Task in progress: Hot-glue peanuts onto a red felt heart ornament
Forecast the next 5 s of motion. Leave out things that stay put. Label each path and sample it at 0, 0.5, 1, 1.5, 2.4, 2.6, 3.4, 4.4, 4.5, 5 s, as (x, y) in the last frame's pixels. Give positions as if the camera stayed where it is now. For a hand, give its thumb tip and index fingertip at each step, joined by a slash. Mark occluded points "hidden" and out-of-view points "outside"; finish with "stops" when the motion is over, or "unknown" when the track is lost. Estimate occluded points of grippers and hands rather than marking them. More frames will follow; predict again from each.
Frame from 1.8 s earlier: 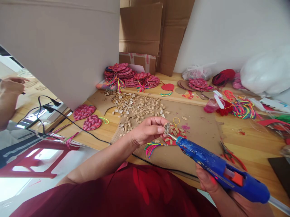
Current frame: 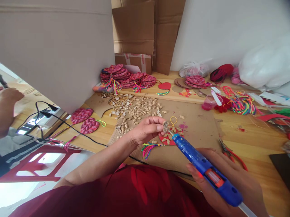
blue hot glue gun: (204, 167) (238, 130) (208, 134) (206, 136) (203, 135) (203, 135) (204, 135) (201, 135) (201, 135) (205, 135)
peanut shell half: (165, 127) (173, 127) hidden hidden hidden hidden hidden hidden hidden hidden
left hand: (164, 128)/(164, 129) (172, 131)/(170, 129) (176, 140)/(175, 139) (178, 141)/(177, 139) (180, 141)/(177, 138) (180, 140)/(177, 138) (177, 139)/(177, 140) (176, 140)/(177, 140) (177, 140)/(177, 141) (176, 144)/(181, 140)
right hand: (192, 163)/(194, 156) (229, 129)/(215, 134) (199, 134)/(195, 137) (197, 136)/(192, 136) (195, 136)/(190, 137) (195, 135)/(191, 137) (196, 136)/(192, 137) (192, 137)/(189, 134) (193, 137)/(189, 135) (196, 136)/(191, 134)

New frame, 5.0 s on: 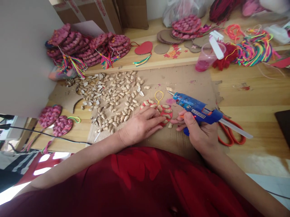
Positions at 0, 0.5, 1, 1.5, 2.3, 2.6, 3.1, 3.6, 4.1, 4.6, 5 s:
blue hot glue gun: (196, 110) (192, 112) (189, 112) (188, 111) (204, 104) (202, 104) (197, 105) (193, 104) (194, 104) (200, 101) (189, 99)
peanut shell piece: hidden hidden hidden hidden hidden hidden hidden hidden (97, 146) (103, 134) hidden
left hand: (162, 126)/(167, 120) (163, 127)/(166, 122) (162, 126)/(165, 124) (163, 126)/(165, 124) (157, 117)/(161, 113) (158, 110)/(159, 110) (165, 110)/(163, 109) (167, 109)/(164, 111) (100, 135)/(100, 138) (120, 132)/(119, 135) (146, 134)/(137, 113)
right hand: (184, 114)/(179, 111) (181, 117)/(176, 115) (178, 118)/(173, 115) (177, 116)/(174, 114) (197, 107)/(186, 111) (196, 107)/(185, 111) (190, 109)/(182, 110) (186, 109)/(179, 110) (185, 110)/(180, 111) (193, 105)/(185, 108) (184, 101)/(177, 105)

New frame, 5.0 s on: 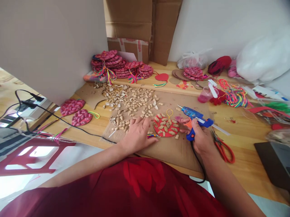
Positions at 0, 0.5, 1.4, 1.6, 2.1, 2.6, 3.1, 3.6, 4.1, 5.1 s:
blue hot glue gun: (196, 118) (196, 124) (200, 126) (197, 125) (203, 123) stops
red felt heart ornament with peanuts and tassel: (166, 125) (163, 127) (161, 131) (163, 131) (166, 131) (166, 136) (169, 129) (172, 130) (174, 128) (167, 123)
left hand: (156, 140)/(154, 120) (148, 129)/(153, 120) (146, 125)/(154, 115) (148, 123)/(156, 114) (164, 123)/(163, 124) (175, 124)/(169, 124) (167, 132)/(166, 116) (169, 142)/(173, 114) (166, 135)/(180, 120) (178, 133)/(174, 133)
right hand: (192, 118)/(185, 121) (193, 125)/(185, 128) (197, 126)/(188, 130) (194, 126)/(186, 129) (201, 123)/(191, 127) (199, 124)/(190, 128) (200, 125)/(191, 128) (199, 125)/(191, 127) (201, 124)/(193, 127) (200, 123)/(193, 126)

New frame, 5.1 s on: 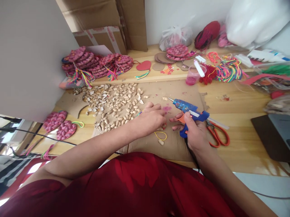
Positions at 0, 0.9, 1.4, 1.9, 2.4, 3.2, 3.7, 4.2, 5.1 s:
blue hot glue gun: (190, 111) (194, 113) hidden hidden hidden (185, 120) (174, 118) stops
red-handled scissors: (217, 132) (217, 132) (217, 132) (217, 132) (217, 132) (217, 132) (215, 128) (229, 139) (157, 145)
peanut shell half: hidden (156, 119) (148, 129) (146, 135) (142, 130) (132, 133) (134, 132) (135, 127) (136, 143)
left hand: (166, 125)/(163, 127) (156, 122)/(155, 121) (146, 134)/(151, 132) (144, 138)/(149, 135) (138, 134)/(144, 132) (129, 136)/(134, 136) (131, 136)/(136, 135) (132, 129)/(138, 132) (132, 145)/(138, 147)
right hand: (185, 112)/(180, 115) (194, 111)/(182, 115) (156, 125)/(161, 121) (146, 128)/(150, 127) (166, 117)/(165, 116) (197, 125)/(197, 120) (214, 125)/(216, 126) (226, 139)/(230, 143) (160, 142)/(170, 134)

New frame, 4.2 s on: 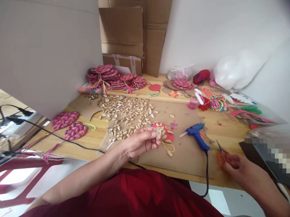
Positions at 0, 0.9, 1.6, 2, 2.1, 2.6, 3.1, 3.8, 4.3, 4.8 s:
red-handled scissors: (225, 157) (183, 147) (182, 149) (183, 150) (183, 151) (182, 152) (181, 150) (181, 152) (179, 151) (177, 151)
peanut shell half: (159, 133) (164, 145) (165, 148) (164, 151) (164, 151) (162, 153) (162, 153) (162, 155) (161, 156) (160, 158)
left hand: (159, 134)/(158, 138) (163, 145)/(164, 149) (163, 147)/(163, 152) (162, 151)/(164, 152) (161, 152)/(162, 153) (159, 153)/(160, 153) (159, 152)/(159, 155) (159, 155)/(159, 157) (157, 156)/(158, 159) (156, 157)/(157, 159)
right hand: (223, 158)/(226, 161) (181, 146)/(186, 142) (181, 149)/(191, 149) (183, 152)/(194, 152) (184, 152)/(194, 152) (185, 151)/(193, 152) (184, 149)/(194, 150) (187, 148)/(194, 152) (185, 149)/(191, 150) (184, 151)/(192, 152)

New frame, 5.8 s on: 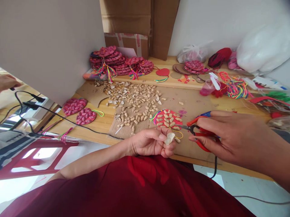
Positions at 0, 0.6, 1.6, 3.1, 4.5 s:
red-handled scissors: (196, 131) (190, 131) (187, 140) (194, 143) (193, 145)
peanut shell half: (170, 138) (174, 140) (176, 133) (174, 140) (174, 145)
left hand: (165, 139)/(168, 141) (173, 140)/(174, 139) (175, 132)/(172, 134) (172, 139)/(172, 143) (171, 143)/(173, 149)
right hand: (195, 133)/(206, 136) (175, 137)/(177, 136) (189, 141)/(193, 141) (196, 145)/(203, 151) (195, 146)/(204, 150)

